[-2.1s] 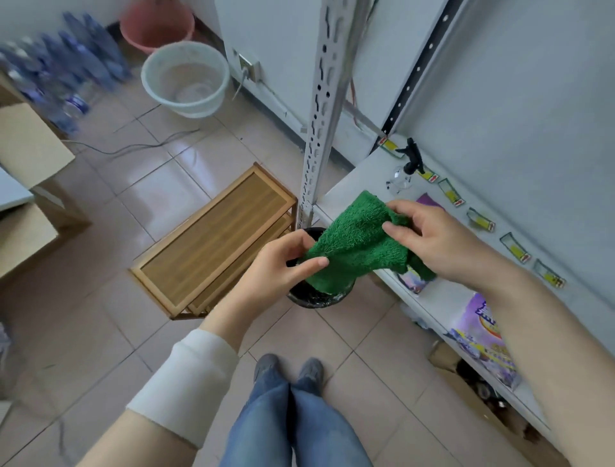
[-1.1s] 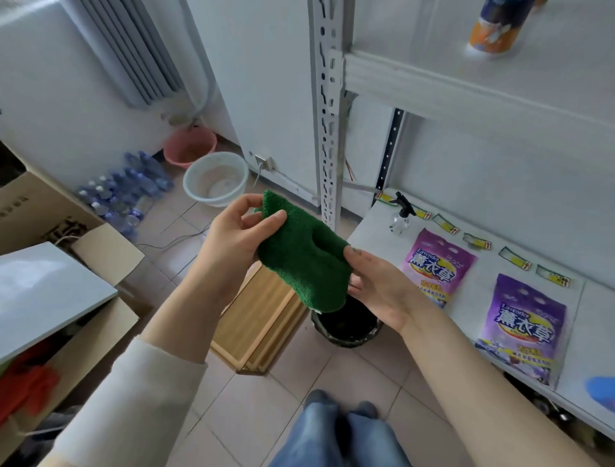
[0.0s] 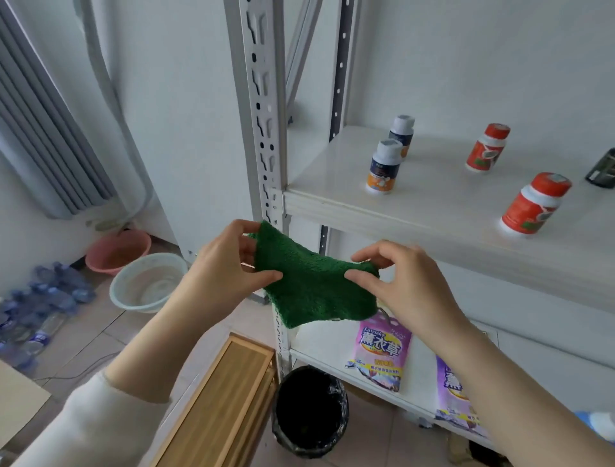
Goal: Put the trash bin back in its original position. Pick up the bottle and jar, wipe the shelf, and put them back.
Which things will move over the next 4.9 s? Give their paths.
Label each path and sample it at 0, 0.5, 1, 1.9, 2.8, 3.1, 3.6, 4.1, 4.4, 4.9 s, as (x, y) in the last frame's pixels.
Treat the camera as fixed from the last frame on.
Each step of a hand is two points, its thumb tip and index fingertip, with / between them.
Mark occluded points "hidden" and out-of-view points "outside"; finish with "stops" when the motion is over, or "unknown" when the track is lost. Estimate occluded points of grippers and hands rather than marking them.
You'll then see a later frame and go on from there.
green cloth: (312, 282) (318, 281) (381, 236) (433, 198) (412, 185) (415, 192) (402, 206) (431, 193) (426, 186) (412, 150)
white bottle with blue and orange label: (384, 167) (384, 167) (384, 167) (384, 172) (363, 148) (374, 163) (374, 163) (384, 173) stops
white bottle with blue and orange label: (401, 135) (401, 135) (401, 135) (401, 135) (401, 135) (401, 135) (401, 135) (401, 135) (402, 133) (383, 94)
left hand: (282, 271)/(266, 222) (301, 244)/(310, 218) (350, 187)/(359, 180) (407, 156)/(409, 139) (375, 131)/(386, 111) (389, 144)/(396, 129) (389, 146)/(396, 130) (402, 130)/(409, 115) (416, 124)/(419, 105) (391, 79)/(391, 65)
right hand: (342, 270)/(347, 261) (351, 264)/(362, 264) (438, 203)/(433, 194) (407, 188)/(418, 173) (388, 176)/(393, 162) (396, 179)/(391, 167) (389, 199)/(380, 200) (408, 184)/(414, 164) (404, 175)/(407, 159) (397, 135)/(406, 134)

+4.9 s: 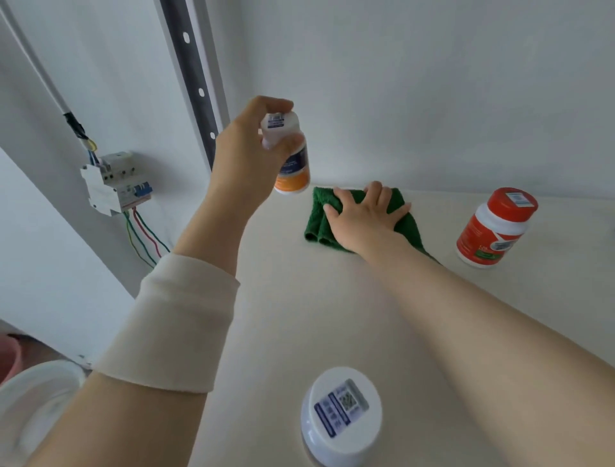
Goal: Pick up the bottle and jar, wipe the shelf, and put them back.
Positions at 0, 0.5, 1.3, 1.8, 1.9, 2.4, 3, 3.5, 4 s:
green cloth: (357, 220) (304, 271) (368, 264) (380, 264) (376, 239) (379, 212) (427, 310) (439, 307) (427, 309)
white bottle with blue and orange label: (287, 154) (277, 167) (320, 192) (314, 197) (312, 192) (313, 185) (339, 230) (337, 226) (344, 225)
left hand: (296, 129)/(289, 97) (284, 141)/(275, 112) (330, 168)/(325, 137) (323, 175)/(317, 144) (322, 168)/(314, 138) (323, 163)/(315, 135) (351, 207)/(347, 173) (348, 207)/(345, 179) (535, 122)/(520, 84)
right hand: (329, 203)/(340, 190) (279, 275)/(265, 244) (344, 256)/(338, 229) (351, 251)/(351, 222) (350, 226)/(351, 203) (352, 203)/(354, 186) (397, 294)/(392, 257) (410, 292)/(411, 256) (410, 307)/(414, 259)

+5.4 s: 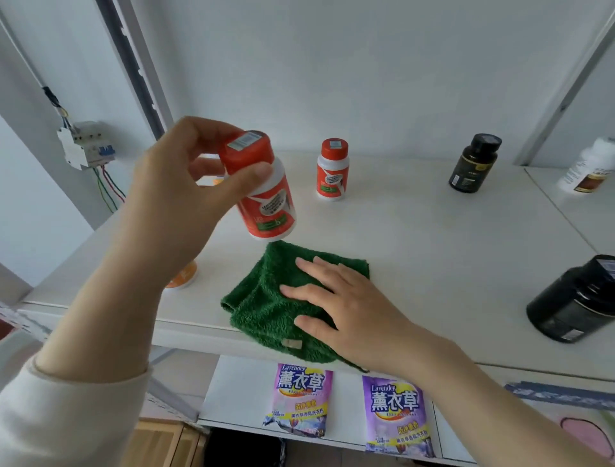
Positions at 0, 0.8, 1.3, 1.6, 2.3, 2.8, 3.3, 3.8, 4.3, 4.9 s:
green cloth: (293, 300) (400, 279) (409, 247) (407, 196) (352, 178) (347, 223) (389, 180) (395, 225) (402, 239) (399, 383)
red bottle with red cap: (259, 186) (309, 245) (346, 264) (346, 264) (346, 264) (346, 264) (346, 264) (346, 264) (344, 261) (285, 222)
red bottle with red cap: (332, 168) (332, 168) (332, 168) (334, 169) (302, 107) (319, 125) (336, 153) (345, 161) stops
left hand: (266, 162)/(243, 129) (324, 237)/(310, 203) (378, 205)/(349, 158) (351, 154)/(354, 131) (313, 76)/(313, 68) (334, 97)/(334, 87) (352, 133)/(352, 122) (360, 142)/(359, 131) (399, 270)/(391, 219) (302, 203)/(304, 162)
right hand: (290, 315)/(273, 278) (385, 283)/(384, 241) (387, 247)/(381, 216) (388, 191)/(394, 173) (342, 179)/(331, 164) (345, 231)/(320, 212) (376, 179)/(369, 166) (384, 224)/(368, 204) (380, 239)/(366, 217) (382, 346)/(370, 341)

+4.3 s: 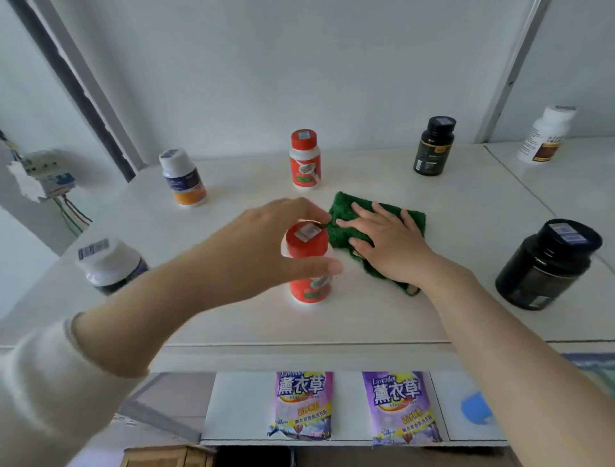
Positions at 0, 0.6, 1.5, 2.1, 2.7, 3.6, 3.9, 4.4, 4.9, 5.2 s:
green cloth: (370, 231) (370, 380) (375, 277) (352, 309) (605, 284) (495, 212) (463, 302) (438, 266) (521, 262) (440, 215)
red bottle with red cap: (308, 262) (234, 234) (254, 260) (297, 263) (384, 273) (432, 269) stops
black bottle with gold label: (546, 265) (546, 265) (546, 265) (546, 265) (517, 224) (468, 153) (442, 137) (437, 154) (453, 171) (438, 170)
left hand: (353, 264)/(347, 213) (239, 209)/(236, 166) (260, 237)/(262, 192) (311, 238)/(316, 195) (393, 255)/(391, 216) (508, 113)/(479, 89) (480, 88)/(442, 67) (478, 102)/(437, 78) (508, 120)/(466, 93) (490, 123)/(451, 95)
right hand: (349, 234)/(333, 214) (349, 344)/(336, 341) (372, 280)/(372, 251) (361, 311)/(348, 277) outside/(594, 227) (493, 202)/(480, 180) (469, 308)/(432, 286) (441, 268)/(412, 248) (502, 251)/(476, 232) (435, 209)/(416, 191)

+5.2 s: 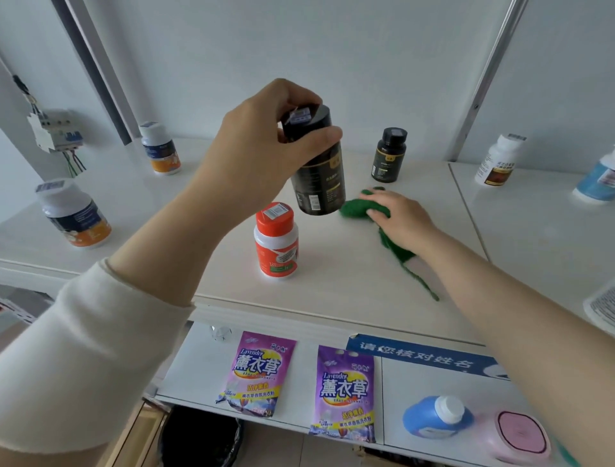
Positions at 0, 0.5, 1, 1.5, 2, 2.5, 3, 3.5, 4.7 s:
green cloth: (373, 216) (437, 230) (430, 290) (392, 345) (460, 298) (425, 195) (385, 185) (348, 165) (455, 235)
black bottle with gold label: (314, 161) (378, 212) (363, 199) (367, 206) (403, 260) stops
black bottle with gold label: (388, 155) (388, 155) (388, 155) (388, 155) (388, 155) (391, 157) (376, 96) (358, 102) (393, 159)
left hand: (337, 125)/(323, 99) (405, 191)/(395, 164) (388, 172)/(377, 146) (392, 180)/(378, 153) (437, 250)/(425, 216) (411, 144)/(412, 116) (390, 75)/(388, 64) (371, 80)/(371, 68) (409, 146)/(412, 132)
right hand: (368, 209)/(357, 192) (437, 227)/(419, 204) (427, 278)/(400, 251) (387, 337)/(356, 330) (454, 299)/(431, 261) (423, 188)/(422, 171) (384, 188)/(371, 172) (350, 164)/(337, 153) (455, 231)/(432, 214)

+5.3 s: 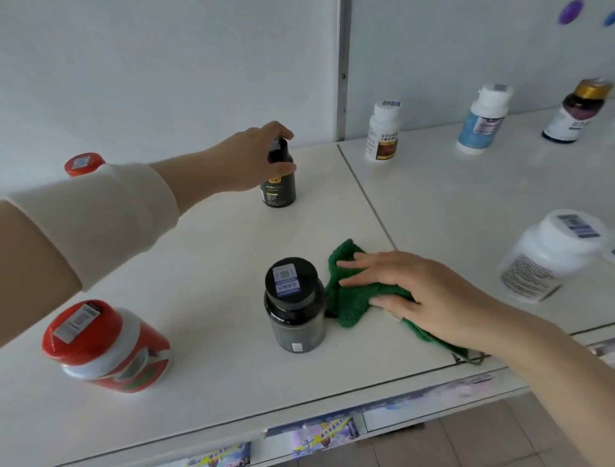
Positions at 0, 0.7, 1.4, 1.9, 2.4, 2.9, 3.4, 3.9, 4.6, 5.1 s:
green cloth: (363, 291) outside (547, 264) (469, 257) (452, 327) (452, 262) outside (503, 179) (412, 155) (418, 174)
white bottle with brown label: (550, 256) (550, 256) (472, 174) (443, 170) (434, 149) (430, 166) (429, 219) (436, 255) (460, 287) (460, 287)
white bottle with brown label: (383, 130) (383, 130) (383, 130) (383, 130) (383, 130) (383, 130) (383, 130) (383, 130) (378, 102) (377, 83)
left hand: (295, 163)/(293, 135) (597, 246)/(542, 181) (544, 137)/(501, 106) (508, 138)/(484, 104) (503, 113)/(473, 86) (517, 132)/(479, 106) (522, 206)/(489, 169) (559, 253)/(507, 200) (397, 80)/(385, 68) (396, 59)/(382, 44)
right hand: (361, 298)/(331, 282) (563, 419)/(566, 425) (552, 240)/(535, 213) (474, 244)/(449, 214) (453, 323)/(416, 310) (450, 259)/(417, 237) (590, 273)/(599, 266) (514, 141)/(492, 137) (410, 142)/(403, 126) (413, 168)/(386, 151)

